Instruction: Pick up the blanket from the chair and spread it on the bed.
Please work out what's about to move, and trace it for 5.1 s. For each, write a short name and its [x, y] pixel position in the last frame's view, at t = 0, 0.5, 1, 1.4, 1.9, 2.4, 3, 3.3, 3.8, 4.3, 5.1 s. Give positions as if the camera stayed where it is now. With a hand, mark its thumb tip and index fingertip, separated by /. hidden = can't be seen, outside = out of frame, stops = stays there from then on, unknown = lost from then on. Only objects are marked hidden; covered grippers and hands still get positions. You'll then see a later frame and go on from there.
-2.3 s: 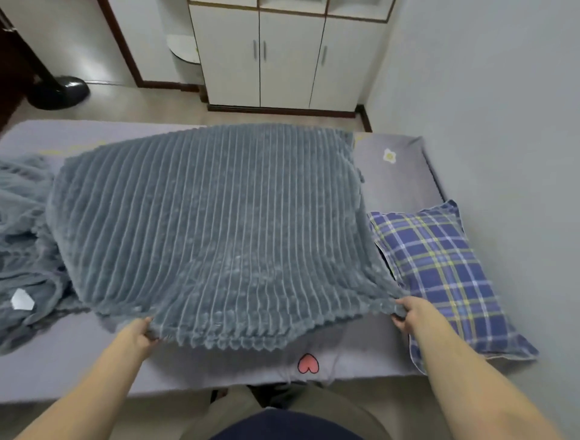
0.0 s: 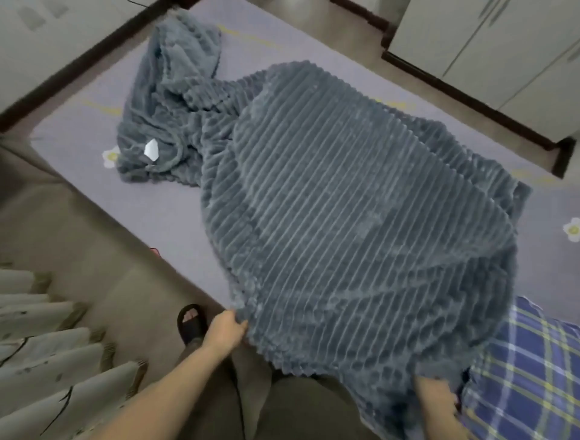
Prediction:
gray ribbed fleece blanket: [335, 222] [339, 181] [339, 181] [218, 106] [126, 45] outside outside outside outside outside outside
left hand: [246, 322]/[243, 324] [100, 281]/[106, 282] [22, 204]/[29, 202] [13, 140]/[19, 138] [4, 90]/[15, 100] outside [48, 21]/[53, 28] outside outside outside outside

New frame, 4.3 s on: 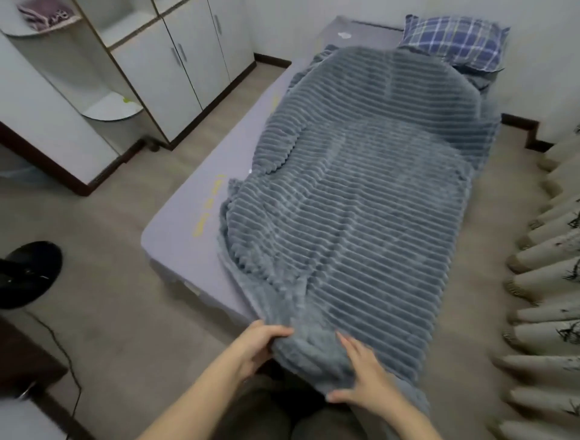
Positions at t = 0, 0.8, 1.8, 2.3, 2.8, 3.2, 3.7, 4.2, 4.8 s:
gray ribbed fleece blanket: [362, 195] [305, 170] [259, 137] [225, 157] [178, 141] [208, 150] [194, 124] [191, 120] [246, 134]
left hand: [292, 336]/[296, 325] [218, 215]/[227, 216] [117, 136]/[112, 128] [70, 228]/[77, 226] [18, 120]/[47, 119] [58, 208]/[72, 210] [92, 213]/[96, 209] [88, 178]/[96, 181] [110, 142]/[118, 145]
right hand: [322, 398]/[338, 333] [265, 323]/[303, 282] [264, 198]/[260, 198] [201, 286]/[202, 271] [176, 246]/[179, 220] [189, 289]/[197, 275] [148, 227]/[151, 233] [106, 192]/[93, 186] [136, 212]/[140, 217]

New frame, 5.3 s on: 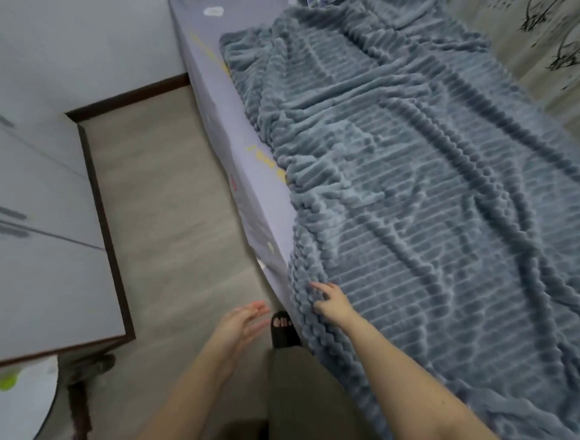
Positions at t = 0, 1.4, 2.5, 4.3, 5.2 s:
gray ribbed fleece blanket: [435, 181] [348, 75] [294, 4] [254, 5] outside
left hand: [257, 310]/[267, 304] [193, 49]/[198, 53] [226, 3]/[219, 3] [161, 30]/[156, 37] outside
right hand: [316, 301]/[310, 285] [270, 119]/[273, 126] [243, 96]/[243, 99] unknown

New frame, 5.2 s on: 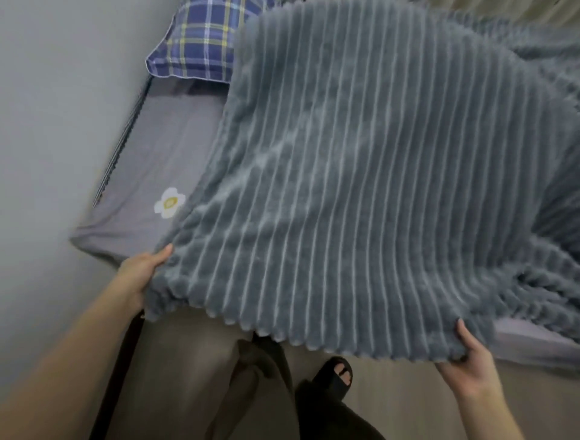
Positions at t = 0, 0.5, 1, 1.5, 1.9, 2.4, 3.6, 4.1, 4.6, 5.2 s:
gray ribbed fleece blanket: [408, 154] [391, 175] [382, 168] [400, 176] [441, 176] [530, 212] outside outside outside outside
left hand: [177, 247]/[182, 252] [175, 291]/[168, 293] [190, 248]/[182, 255] [285, 274]/[289, 256] [369, 287]/[363, 269] [499, 345]/[499, 344] outside outside outside outside
right hand: [461, 318]/[448, 308] [384, 357]/[390, 357] [371, 354]/[381, 362] [427, 304]/[451, 309] [506, 315]/[506, 317] [562, 323]/[536, 313] outside outside outside outside

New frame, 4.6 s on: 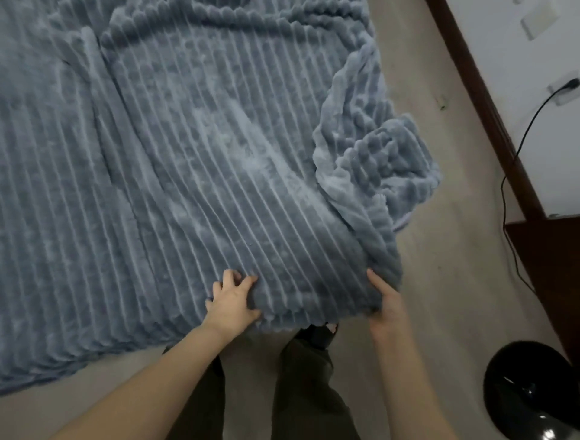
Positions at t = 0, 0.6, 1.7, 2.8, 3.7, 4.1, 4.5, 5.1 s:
gray ribbed fleece blanket: [154, 154] [191, 142] [236, 104] [223, 83] [242, 12] [227, 18] outside outside
left hand: [263, 308]/[256, 277] [348, 263]/[338, 238] [433, 187]/[414, 181] [371, 132]/[379, 136] [368, 18]/[342, 35] outside/[330, 1] outside outside
right hand: [362, 269]/[363, 264] [412, 207]/[449, 194] [506, 207]/[515, 200] [387, 52]/[394, 54] outside outside outside outside

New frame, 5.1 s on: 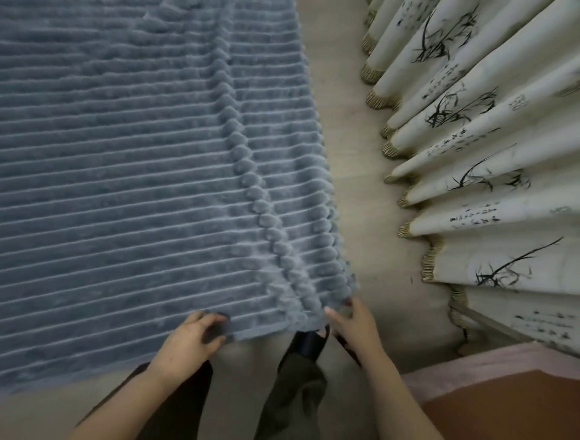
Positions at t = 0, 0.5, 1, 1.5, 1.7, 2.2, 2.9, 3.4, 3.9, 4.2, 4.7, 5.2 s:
gray ribbed fleece blanket: [154, 145] [182, 122] [143, 78] [152, 62] [156, 66] [167, 44] outside outside outside outside outside outside
left hand: [224, 335]/[228, 314] [285, 307]/[276, 289] [260, 279]/[255, 259] [308, 209]/[296, 198] [333, 189]/[314, 183] [330, 160]/[318, 150] [263, 59]/[234, 53] outside outside outside outside outside
right hand: [320, 308]/[335, 300] [355, 287]/[356, 288] [315, 190]/[326, 188] [336, 206]/[343, 206] [327, 164]/[324, 164] [314, 113]/[320, 109] [307, 74]/[305, 65] outside outside outside outside outside

